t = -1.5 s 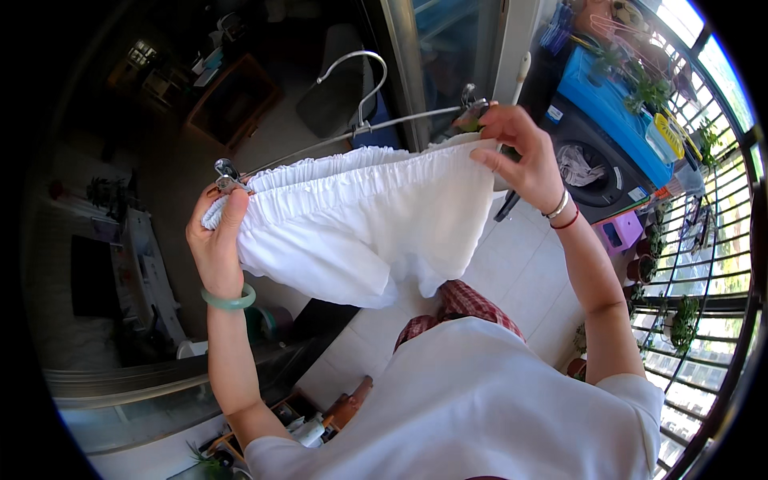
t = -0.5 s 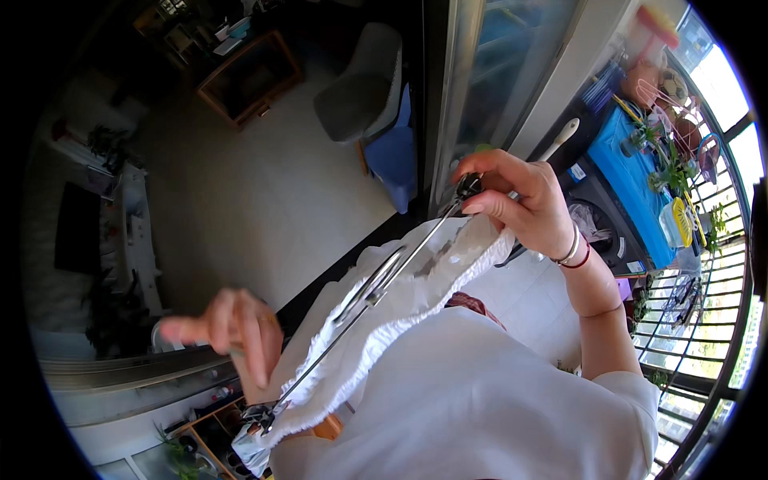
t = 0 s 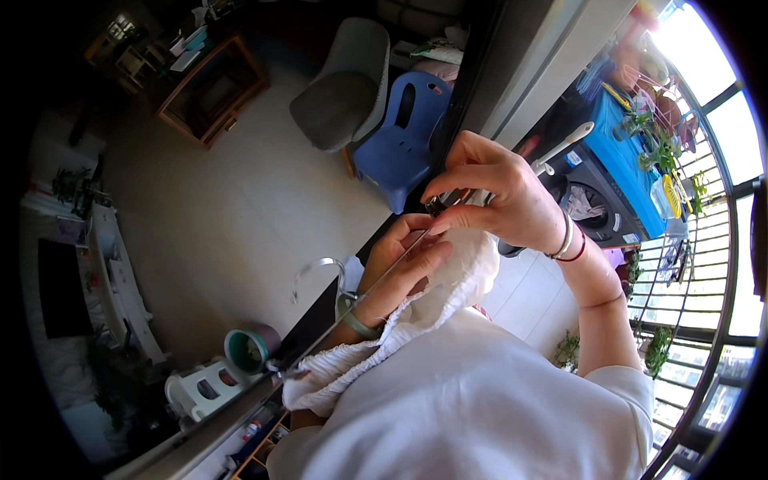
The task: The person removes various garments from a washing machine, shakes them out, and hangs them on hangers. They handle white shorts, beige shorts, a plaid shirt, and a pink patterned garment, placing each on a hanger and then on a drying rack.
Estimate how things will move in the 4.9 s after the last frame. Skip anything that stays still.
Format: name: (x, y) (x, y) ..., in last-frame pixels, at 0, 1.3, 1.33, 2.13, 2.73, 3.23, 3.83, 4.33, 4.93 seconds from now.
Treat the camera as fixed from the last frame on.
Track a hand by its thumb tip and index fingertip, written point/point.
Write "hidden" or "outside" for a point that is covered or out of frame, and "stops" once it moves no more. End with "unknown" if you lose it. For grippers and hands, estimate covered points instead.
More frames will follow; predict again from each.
white shorts: (414, 314) (283, 222) (283, 219) (216, 133) (211, 97) (254, 68) (348, 49) (377, 67) (371, 60)
metal clip hanger: (354, 302) (243, 186) (243, 183) (218, 104) (217, 61) (278, 17) (389, 16) hidden hidden
left hand: (443, 243)/(439, 228) (306, 159)/(316, 151) (305, 158)/(316, 150) (213, 108)/(237, 106) (216, 137)/(218, 138) (251, 137)/(257, 140) (315, 116)/(319, 120) (335, 94)/(343, 100) (320, 106)/(341, 109)
right hand: (442, 224)/(439, 193) (298, 134)/(314, 128) (299, 132)/(315, 126) (258, 85)/(265, 79) (236, 56)/(241, 57) (300, 23)/(300, 26) (408, 27)/(407, 29) (426, 52)/(422, 56) (401, 119)/(382, 112)

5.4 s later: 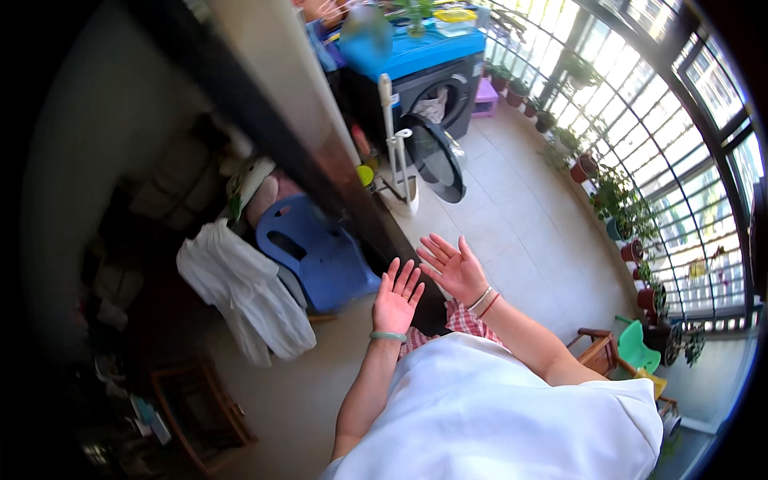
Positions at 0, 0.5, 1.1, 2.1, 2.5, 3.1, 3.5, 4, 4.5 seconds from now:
beige drawstring pants: (433, 106) (433, 106) (433, 106) (494, 105) (542, 114) (588, 94) (586, 108) (607, 138) (650, 142)
left hand: (385, 275)/(398, 261) (499, 182)/(501, 181) (429, 117)/(432, 123) (488, 135)/(493, 144) (512, 120)/(509, 118) (576, 101)/(593, 98) (567, 114)/(567, 92) (561, 108)/(560, 98) (619, 144)/(613, 141)
right hand: (463, 236)/(431, 235) (543, 176)/(527, 173) (519, 128)/(507, 130) (498, 104)/(489, 110) (574, 138)/(565, 141) (592, 98)/(583, 87) (607, 101)/(602, 96) (636, 119)/(629, 119) (673, 99)/(664, 99)

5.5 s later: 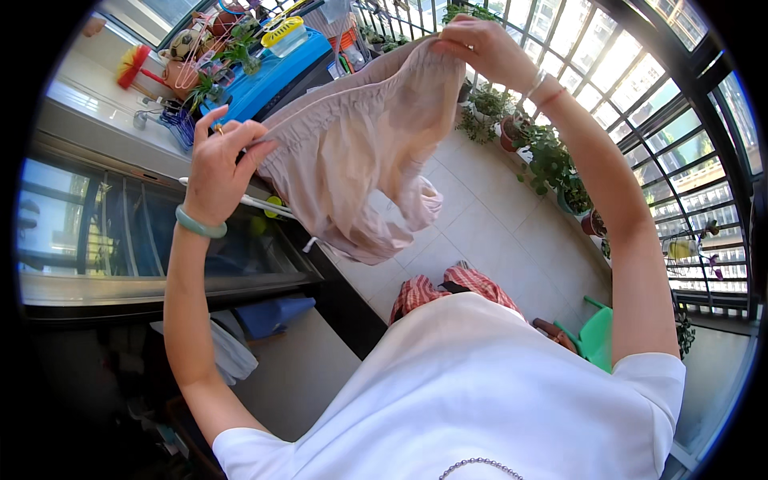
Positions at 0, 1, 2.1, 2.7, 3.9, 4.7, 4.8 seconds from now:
beige drawstring pants: (366, 156) (392, 138) (362, 143) (407, 211) (361, 126) (361, 113) (358, 112)
left hand: (258, 149)/(250, 147) (335, 116)/(339, 97) (271, 119)/(268, 111) (353, 262)/(368, 248) (233, 111)/(235, 103) (307, 15)/(297, 27) (301, 7)/(289, 21)
right hand: (444, 48)/(444, 45) (405, 71)/(386, 63) (442, 62)/(445, 53) (459, 220)/(463, 215) (415, 47)/(410, 36) (435, 111)/(442, 140) (437, 160)/(439, 197)

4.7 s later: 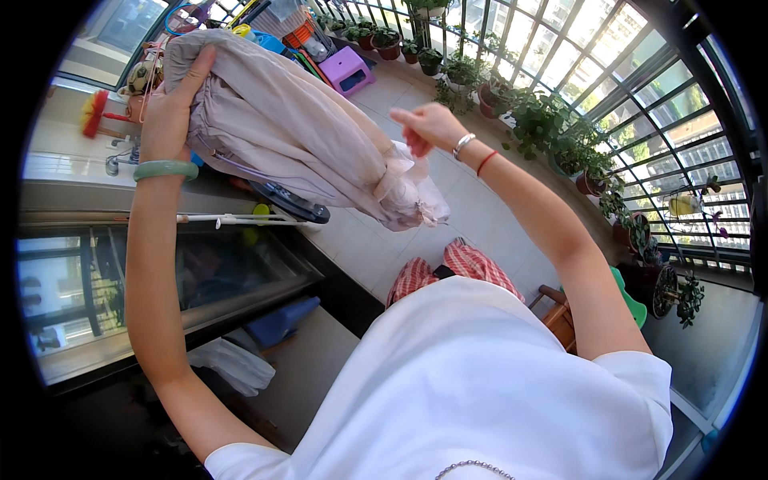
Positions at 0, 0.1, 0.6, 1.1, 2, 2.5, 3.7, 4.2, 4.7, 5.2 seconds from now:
beige drawstring pants: (300, 132) (297, 130) (281, 130) (282, 145) (349, 100) (291, 44) outside outside stops
left hand: (211, 49)/(214, 57) (203, 43)/(204, 53) (149, 53)/(161, 60) (206, 61)/(219, 56) (252, 91)/(243, 82) (240, 76)/(235, 53) outside unknown
right hand: (389, 104)/(403, 133) (402, 154)/(413, 191) (412, 138)/(402, 140) (330, 74)/(321, 24) (461, 92)/(461, 83) (379, 31)/(374, 25) outside outside outside outside

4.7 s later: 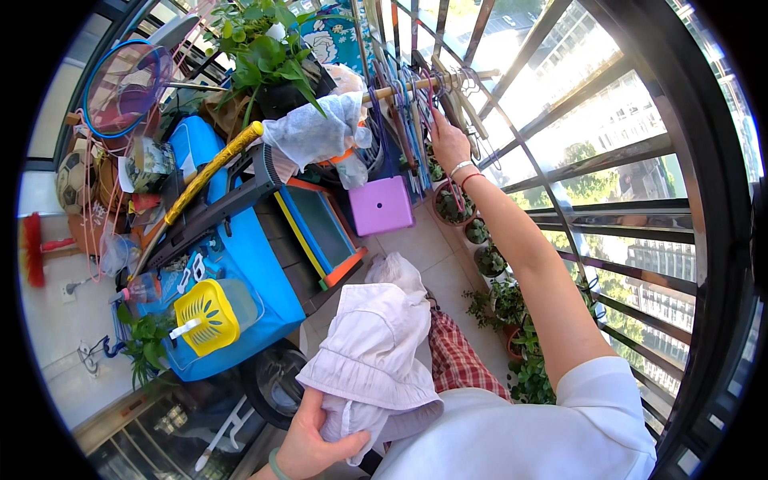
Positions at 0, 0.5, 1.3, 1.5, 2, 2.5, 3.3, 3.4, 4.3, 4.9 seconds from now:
beige drawstring pants: (372, 354) (365, 367) (358, 376) (356, 386) (349, 450) outside outside outside outside outside
wooden clip hanger: (401, 130) (401, 130) (385, 105) (390, 131) (429, 239) outside outside outside outside outside
left hand: (371, 443)/(340, 370) (367, 453)/(334, 383) (362, 457)/(325, 387) (356, 456)/(327, 391) outside/(309, 424) outside outside outside outside outside
right hand: (433, 124)/(435, 111) (432, 124)/(434, 113) (396, 146)/(406, 144) (402, 169)/(412, 166) (431, 273)/(443, 268) (389, 478)/(379, 477) outside outside outside outside

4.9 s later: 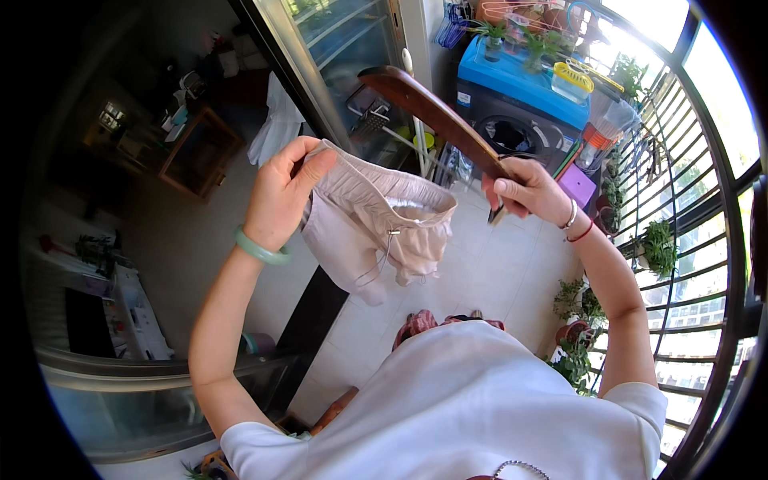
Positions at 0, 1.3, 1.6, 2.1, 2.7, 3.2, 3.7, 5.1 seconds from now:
beige drawstring pants: (378, 228) (381, 242) (390, 234) (391, 235) (318, 211) (285, 223) (222, 249) (186, 195)
wooden clip hanger: (444, 120) (428, 145) (443, 152) (427, 154) (346, 119) (268, 133) (201, 183) (168, 156)
left hand: (332, 159)/(334, 148) (343, 217)/(341, 165) (351, 218)/(346, 165) (367, 215)/(353, 172) (280, 144)/(270, 151) (175, 183)/(192, 184) (134, 241)/(152, 238) (185, 173)/(213, 162)
right hand: (494, 182)/(491, 190) (390, 185)/(398, 142) (411, 195)/(428, 157) (395, 207)/(405, 151) (367, 235)/(362, 198) (375, 201)/(380, 197) (289, 184)/(285, 185) (202, 124)/(207, 129)

